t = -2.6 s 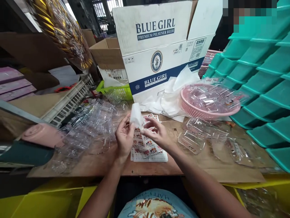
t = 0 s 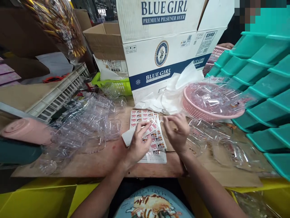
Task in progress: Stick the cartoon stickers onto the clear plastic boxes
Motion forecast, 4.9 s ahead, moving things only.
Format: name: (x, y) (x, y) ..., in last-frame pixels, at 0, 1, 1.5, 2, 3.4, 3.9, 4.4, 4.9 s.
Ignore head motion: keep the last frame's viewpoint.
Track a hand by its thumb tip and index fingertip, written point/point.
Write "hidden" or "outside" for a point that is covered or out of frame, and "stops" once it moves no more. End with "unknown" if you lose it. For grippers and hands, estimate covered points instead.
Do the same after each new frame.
clear plastic box: (113, 128) (113, 128) (124, 130) (135, 125) (139, 137) stops
cartoon sticker: (162, 119) (127, 99) (143, 99) (152, 106) (140, 137) stops
left hand: (148, 135)/(151, 122) (123, 144)/(129, 137) (122, 132)/(127, 125) (128, 126)/(128, 126) (143, 143)/(141, 135) stops
right hand: (164, 120)/(163, 121) (117, 121)/(127, 99) (130, 113)/(148, 100) (140, 122)/(156, 104) (162, 149)/(149, 138) (162, 147)/(149, 139) (162, 147)/(149, 139) (159, 147)/(148, 139)

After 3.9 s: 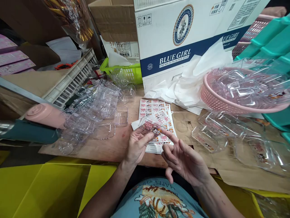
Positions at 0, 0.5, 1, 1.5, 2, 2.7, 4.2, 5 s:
white sticker backing strip: (140, 125) (140, 125) (140, 125) (140, 125) (140, 125) (147, 120) (153, 137) (155, 143)
clear plastic box: (150, 127) (150, 127) (151, 127) (153, 130) (176, 132) (158, 111) (171, 107) (171, 107)
cartoon sticker: (153, 128) (153, 128) (154, 128) (154, 131) (172, 137) hidden hidden hidden
left hand: (155, 134)/(152, 125) (155, 134)/(151, 127) (155, 134)/(152, 126) (151, 130)/(151, 129) (170, 137)/(169, 132) (152, 125)/(147, 112) (154, 125)/(153, 123) (155, 128)/(154, 126)
right hand: (178, 140)/(161, 130) (177, 140)/(162, 130) (174, 140)/(160, 130) (163, 147)/(162, 129) (174, 144)/(183, 119) (155, 118)/(158, 104) (168, 114)/(165, 115) (160, 121)/(159, 125)

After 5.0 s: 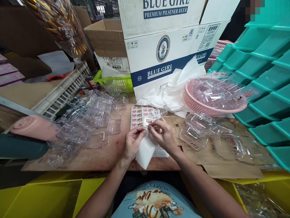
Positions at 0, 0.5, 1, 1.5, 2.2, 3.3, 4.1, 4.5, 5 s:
white sticker backing strip: (147, 146) (147, 146) (147, 146) (146, 143) (145, 140) (130, 143) stops
clear plastic box: (157, 113) (157, 113) (157, 113) (157, 113) (157, 113) (154, 111) (150, 126) (147, 133) (146, 133)
cartoon sticker: (150, 122) (150, 121) (153, 125) (153, 120) (148, 120) (176, 112) (158, 124) (152, 136) (149, 136)
left hand: (146, 132)/(146, 131) (148, 132)/(147, 131) (146, 133)/(144, 131) (143, 132)/(143, 129) (133, 122)/(149, 120) (162, 119)/(157, 109) (152, 130)/(152, 125) (155, 139)/(157, 131) (153, 141)/(153, 133)
right hand: (150, 126)/(149, 129) (152, 127)/(152, 130) (160, 119)/(159, 122) (162, 117)/(161, 120) (154, 132)/(152, 125) (187, 123)/(186, 119) (174, 149)/(166, 126) (165, 157)/(158, 137) (161, 154)/(155, 137)

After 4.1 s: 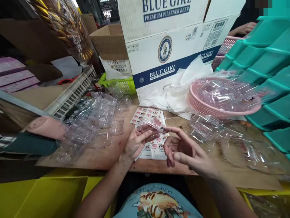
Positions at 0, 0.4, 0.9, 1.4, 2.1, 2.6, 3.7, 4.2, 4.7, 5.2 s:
white sticker backing strip: (140, 150) (140, 150) (140, 150) (140, 150) (140, 150) (140, 150) (140, 150) (140, 150) (141, 137) (141, 150)
clear plastic box: (150, 128) (147, 135) (146, 135) (146, 135) (146, 137) (147, 137) (149, 133) (258, 135) (225, 134) (217, 129)
cartoon sticker: (158, 126) (152, 139) (149, 138) (149, 137) (148, 139) (150, 138) (151, 134) (272, 145) hidden hidden
left hand: (152, 133)/(152, 127) (155, 141)/(157, 134) (153, 143)/(154, 136) (153, 143)/(154, 137) (153, 144)/(154, 135) (153, 143)/(154, 135) (148, 131)/(152, 129) (181, 139)/(179, 132) (144, 138)/(139, 129) (145, 135)/(145, 132)
right hand: (173, 152)/(166, 128) (165, 160)/(158, 139) (160, 157)/(155, 139) (159, 155)/(155, 139) (157, 153)/(154, 139) (157, 152)/(155, 139) (162, 148)/(160, 129) (245, 139)/(277, 119) (213, 133)/(214, 119) (152, 128)/(154, 130)

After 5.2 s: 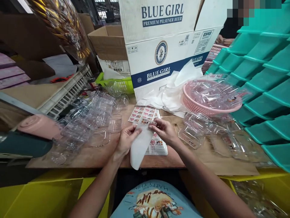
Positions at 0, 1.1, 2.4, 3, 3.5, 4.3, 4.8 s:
white sticker backing strip: (140, 144) (141, 142) (129, 133) stops
clear plastic box: (115, 125) (115, 125) (116, 124) (143, 130) (141, 128) (144, 131) (144, 132)
cartoon sticker: (150, 123) (163, 107) (152, 124) (148, 105) (145, 128) (145, 132) (145, 132)
left hand: (143, 131)/(143, 128) (150, 122)/(156, 124) (127, 128)/(125, 129) (136, 127)/(147, 131) (144, 133)/(145, 126) (145, 136)/(146, 131) (146, 136)/(146, 130)
right hand: (150, 124)/(152, 126) (168, 109)/(168, 109) (157, 130)/(157, 126) (146, 138)/(149, 111) (155, 139)/(151, 129) (154, 144)/(151, 136) (152, 143)/(151, 137)

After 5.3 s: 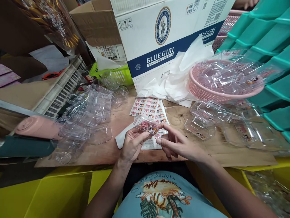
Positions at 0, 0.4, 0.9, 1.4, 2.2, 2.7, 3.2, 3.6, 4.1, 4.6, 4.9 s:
clear plastic box: (147, 126) (148, 125) (149, 125) (148, 128) (149, 128) (148, 129) (149, 130) stops
left hand: (150, 133)/(150, 126) (150, 133)/(150, 126) (141, 125)/(146, 123) (141, 124)/(147, 122) (140, 121)/(149, 120) (140, 124)/(146, 122) (141, 124)/(146, 121) (142, 125)/(146, 121) stops
right hand: (156, 140)/(155, 134) (156, 140)/(156, 134) (156, 135)/(156, 135) (155, 128)/(157, 132) (156, 129)/(160, 134) (156, 128)/(159, 133) (156, 128)/(160, 134) (157, 129)/(161, 135) stops

